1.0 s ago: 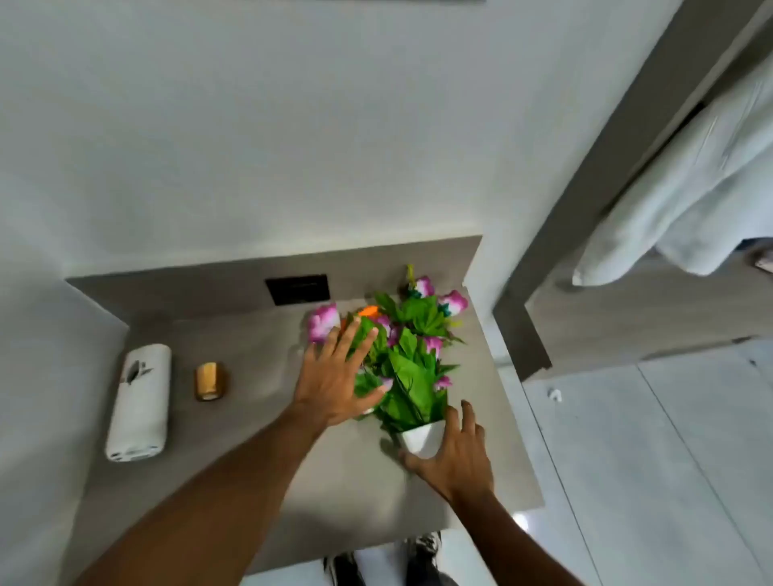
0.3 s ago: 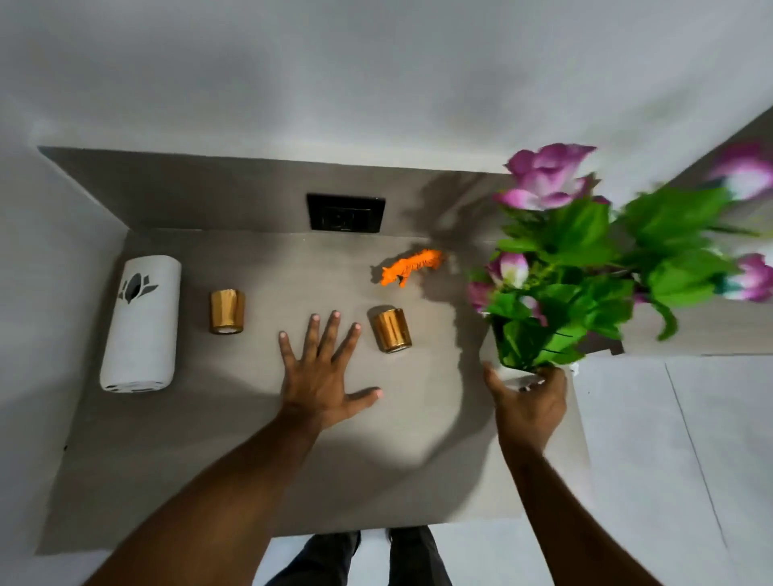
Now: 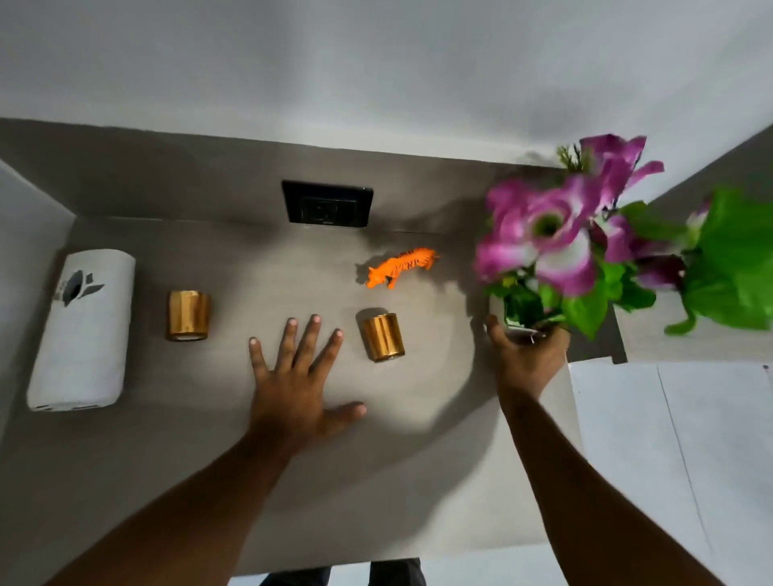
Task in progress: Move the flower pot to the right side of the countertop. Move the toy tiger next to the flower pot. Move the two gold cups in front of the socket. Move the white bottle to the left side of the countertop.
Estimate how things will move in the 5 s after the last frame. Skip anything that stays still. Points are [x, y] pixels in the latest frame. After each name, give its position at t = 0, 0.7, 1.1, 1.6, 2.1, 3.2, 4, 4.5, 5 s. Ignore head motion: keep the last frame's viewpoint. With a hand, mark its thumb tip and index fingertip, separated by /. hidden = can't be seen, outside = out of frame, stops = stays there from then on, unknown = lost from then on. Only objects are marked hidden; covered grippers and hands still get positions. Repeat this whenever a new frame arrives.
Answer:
white pot of purple flowers: [574, 266] [553, 217] stops
orange toy tiger: [401, 266] [401, 266] [418, 270] [460, 268] stops
gold candle cup: [188, 315] [188, 315] [188, 315] [188, 315] [188, 315] [289, 236] stops
gold candle cup: [383, 336] [383, 336] [383, 336] [383, 336] [386, 305] [382, 244] stops
white air freshener bottle: [82, 329] [82, 329] [82, 329] [82, 329] [82, 329] [82, 329] [102, 326] [28, 244] [71, 254]
left hand: [365, 407]/[337, 334] [364, 406]/[336, 333] [363, 405]/[336, 332] [365, 407]/[335, 332] [214, 324]/[180, 307] [310, 243]/[256, 212] [130, 305]/[66, 303] [95, 235]/outside [253, 320]/[207, 305]
right hand: [491, 317]/[530, 325] [439, 296]/[445, 301] [415, 249]/[433, 249] [430, 280]/[456, 264] [357, 308]/[390, 293] [353, 253]/[395, 238] [200, 333]/[220, 281] [200, 331]/[220, 280] [278, 353]/[281, 351]

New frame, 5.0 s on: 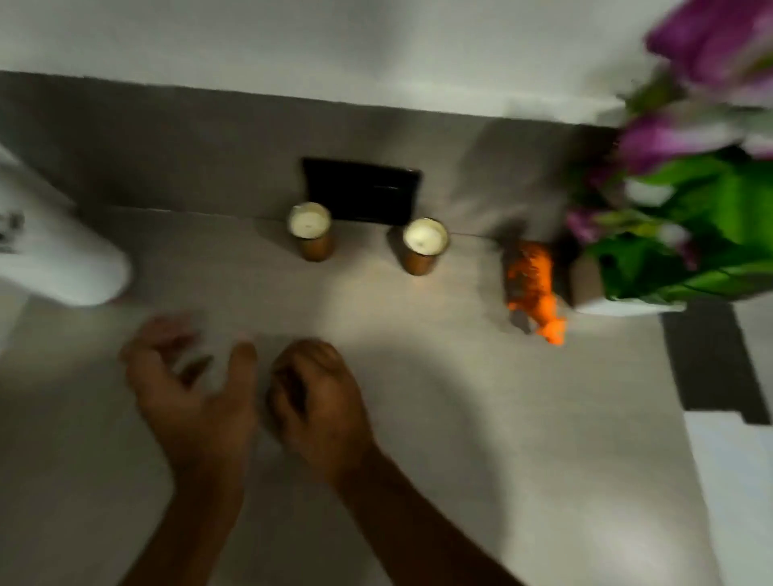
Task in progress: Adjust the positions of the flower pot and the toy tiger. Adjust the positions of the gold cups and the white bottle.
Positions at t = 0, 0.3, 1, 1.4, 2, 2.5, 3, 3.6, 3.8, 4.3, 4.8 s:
white pot of purple flowers: [670, 217] [670, 217] [665, 223] [659, 233] [659, 233] [659, 233] [659, 233] [659, 233] [659, 233] hidden hidden
orange toy tiger: [536, 288] [536, 288] [536, 288] [536, 288] [533, 289] [555, 292] [555, 292] [555, 292] [555, 292] [555, 292] hidden
gold candle cup: [312, 231] [312, 231] [312, 231] [312, 231] [312, 231] [312, 231] [312, 230] [292, 220] stops
white air freshener bottle: [54, 248] [54, 248] [54, 248] [54, 248] [54, 248] [54, 248] [54, 248] [54, 248] [54, 248] [7, 221] [38, 177]
left hand: [251, 339]/[188, 316] [616, 416]/[620, 403] [610, 309]/[592, 280] [615, 425]/[593, 367] [498, 365]/[463, 301] [494, 350]/[459, 304] [340, 257]/[283, 230] [317, 244]/[278, 209] [322, 263]/[244, 221] [132, 259]/outside [113, 206]/[11, 216]
right hand: [287, 383]/[291, 381] [583, 416]/[596, 404] [650, 313]/[648, 299] [657, 369]/[666, 349] [522, 300]/[541, 295] [555, 350]/[602, 345] [401, 259]/[444, 236] [406, 251]/[441, 217] [416, 273]/[485, 225] [165, 303]/[188, 251] [165, 311]/[197, 251]

